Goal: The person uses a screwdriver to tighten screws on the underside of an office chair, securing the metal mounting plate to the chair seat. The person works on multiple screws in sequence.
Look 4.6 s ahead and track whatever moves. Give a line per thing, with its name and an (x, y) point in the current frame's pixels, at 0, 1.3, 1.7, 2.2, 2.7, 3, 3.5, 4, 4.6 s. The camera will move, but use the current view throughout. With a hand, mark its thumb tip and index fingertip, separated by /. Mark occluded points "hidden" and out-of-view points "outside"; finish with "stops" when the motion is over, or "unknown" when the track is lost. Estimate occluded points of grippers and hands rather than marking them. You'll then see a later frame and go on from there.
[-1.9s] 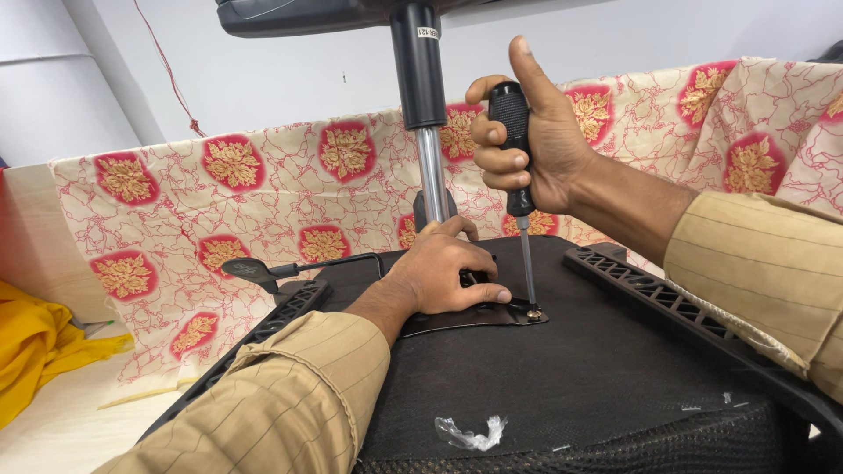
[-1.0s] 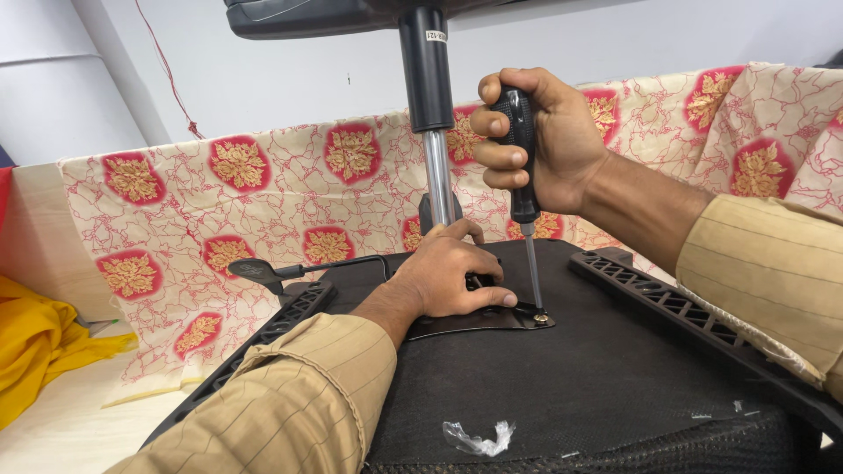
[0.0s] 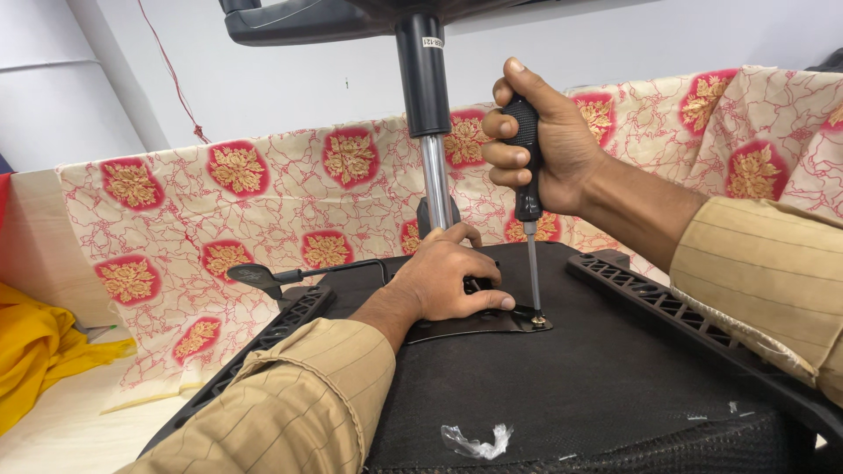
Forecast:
right hand: (511, 56)/(502, 101) (489, 68)/(482, 108) (493, 57)/(490, 103) (502, 70)/(484, 108) (492, 73)/(486, 108) (491, 81)/(473, 113) (486, 71)/(483, 113) (483, 83)/(469, 114) (498, 74)/(490, 112)

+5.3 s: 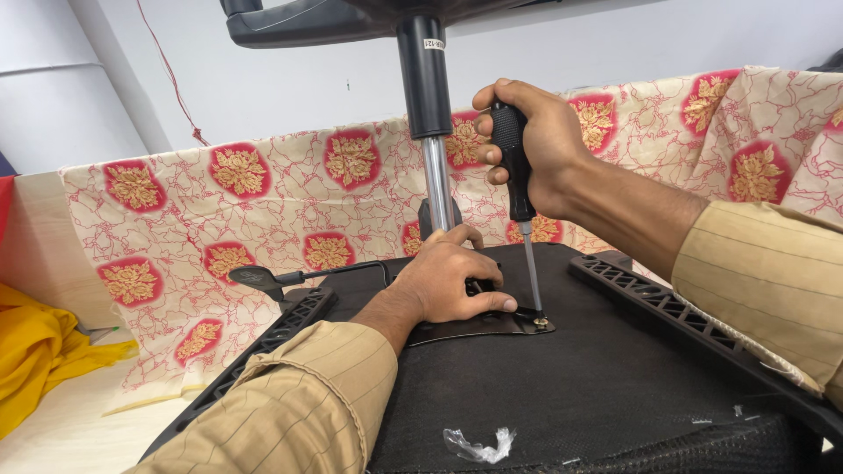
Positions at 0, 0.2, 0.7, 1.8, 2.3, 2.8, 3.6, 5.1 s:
right hand: (501, 91)/(480, 108) (494, 81)/(487, 107) (490, 76)/(485, 105) (502, 80)/(478, 113) (484, 80)/(466, 122) (505, 93)/(475, 105) (486, 80)/(475, 113) (512, 70)/(507, 105)

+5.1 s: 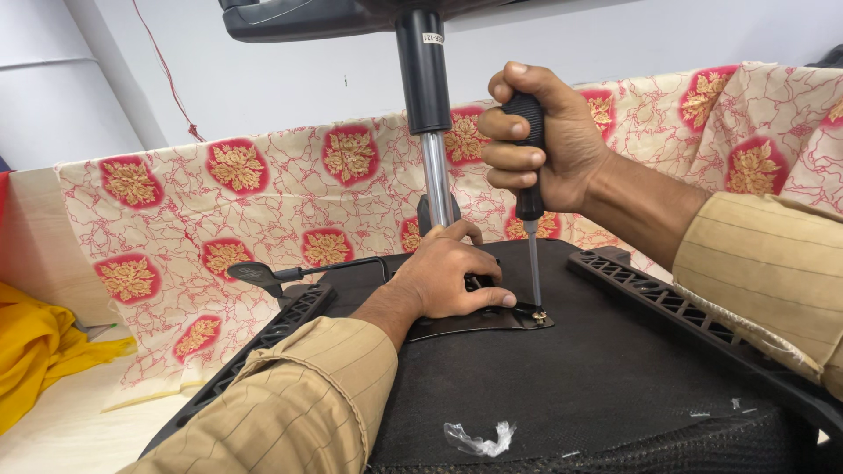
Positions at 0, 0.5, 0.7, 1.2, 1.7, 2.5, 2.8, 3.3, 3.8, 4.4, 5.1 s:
right hand: (510, 64)/(505, 99) (525, 74)/(508, 96) (511, 60)/(496, 96) (505, 70)/(482, 102) (514, 70)/(492, 92) (506, 50)/(491, 98) (490, 59)/(480, 103) (496, 54)/(485, 102) (492, 72)/(475, 98) (497, 59)/(491, 101) (530, 46)/(510, 92)

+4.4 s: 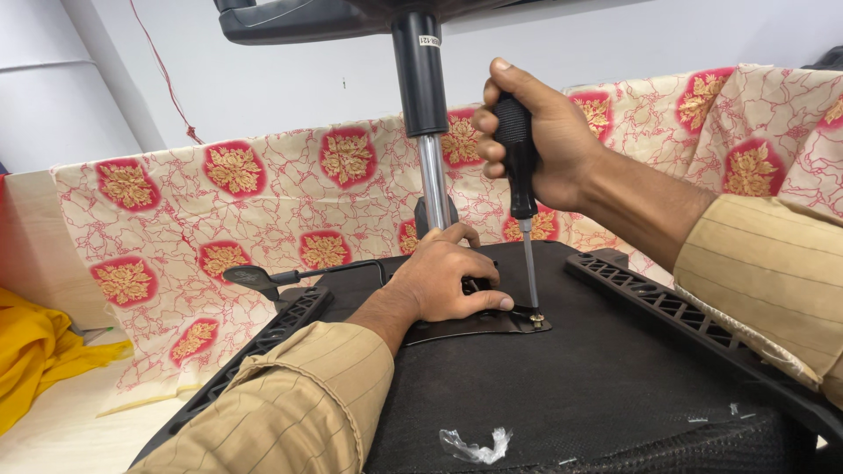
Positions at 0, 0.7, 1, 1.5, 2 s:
right hand: (496, 63)/(490, 104) (528, 50)/(509, 96) (490, 70)/(491, 102) (493, 58)/(475, 104) (497, 66)/(480, 102)

